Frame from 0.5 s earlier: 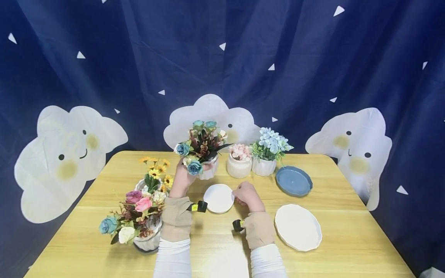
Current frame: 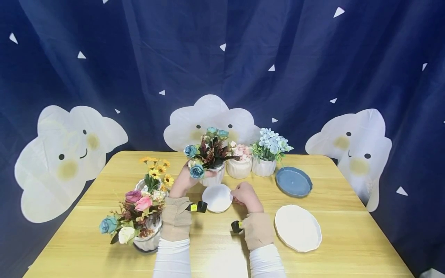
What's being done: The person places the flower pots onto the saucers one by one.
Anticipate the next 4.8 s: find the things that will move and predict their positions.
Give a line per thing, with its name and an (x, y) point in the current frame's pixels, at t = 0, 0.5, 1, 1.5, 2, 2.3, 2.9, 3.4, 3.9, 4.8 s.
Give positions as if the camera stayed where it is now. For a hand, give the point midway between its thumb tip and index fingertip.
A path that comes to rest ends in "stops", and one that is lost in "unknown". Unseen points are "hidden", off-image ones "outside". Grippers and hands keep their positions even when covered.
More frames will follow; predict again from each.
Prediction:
white pot with teal roses: (211, 161) (215, 170) (215, 178) (216, 181) (215, 183) stops
left hand: (213, 163) (212, 174) (215, 179) (216, 184) (216, 186) (216, 187) (212, 188) (198, 185) (191, 175) (194, 158)

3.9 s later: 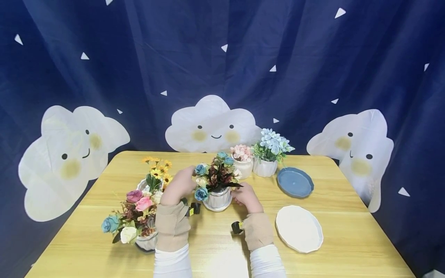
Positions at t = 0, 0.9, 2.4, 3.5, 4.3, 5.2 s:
left hand: (192, 175) (195, 158) (234, 165) (257, 178) (261, 177) (262, 179)
right hand: (233, 197) (238, 191) (275, 182) (321, 197) (336, 183) (317, 188)

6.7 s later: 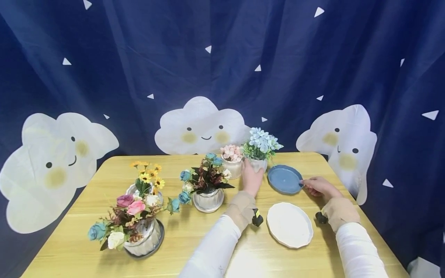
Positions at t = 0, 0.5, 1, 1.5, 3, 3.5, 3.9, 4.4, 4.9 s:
white pot with light blue hydrangea: (259, 153) (259, 153) (259, 153) (259, 153) (262, 152) (268, 148) (280, 152) (292, 160) (294, 167)
left hand: (252, 162) (257, 162) (259, 159) (258, 156) (259, 153) (267, 151) (278, 154) (289, 162) (291, 168)

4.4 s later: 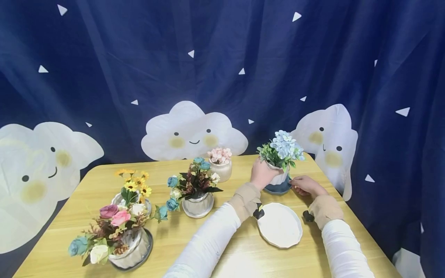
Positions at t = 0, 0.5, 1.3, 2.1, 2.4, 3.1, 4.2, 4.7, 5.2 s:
left hand: (276, 163) (279, 168) (276, 170) (269, 179) (257, 173) (236, 168) (220, 173) (221, 167) (219, 163)
right hand: (290, 186) (292, 185) (290, 186) (290, 186) (290, 186) (290, 186) (297, 208) stops

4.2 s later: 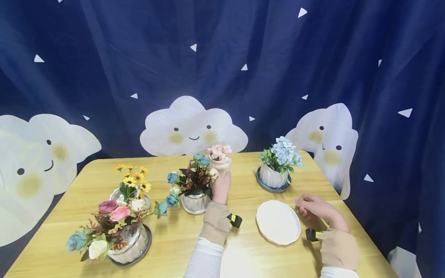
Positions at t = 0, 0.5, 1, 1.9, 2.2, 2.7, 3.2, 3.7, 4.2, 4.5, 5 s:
ribbed cream pot with pink flowers: (220, 161) (220, 161) (220, 161) (219, 161) (219, 161) (220, 161) (226, 160) (236, 157) (245, 154) (251, 154) (259, 159)
left hand: (220, 170) (221, 164) (218, 160) (216, 158) (216, 158) (216, 159) (222, 155) (234, 152) (242, 147) (248, 148) (257, 152)

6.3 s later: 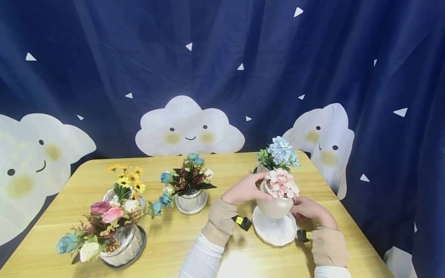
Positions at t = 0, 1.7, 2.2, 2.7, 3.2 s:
ribbed cream pot with pink flowers: (277, 195) (278, 215) stops
left hand: (276, 189) (278, 208) (277, 209) (273, 207) (257, 181)

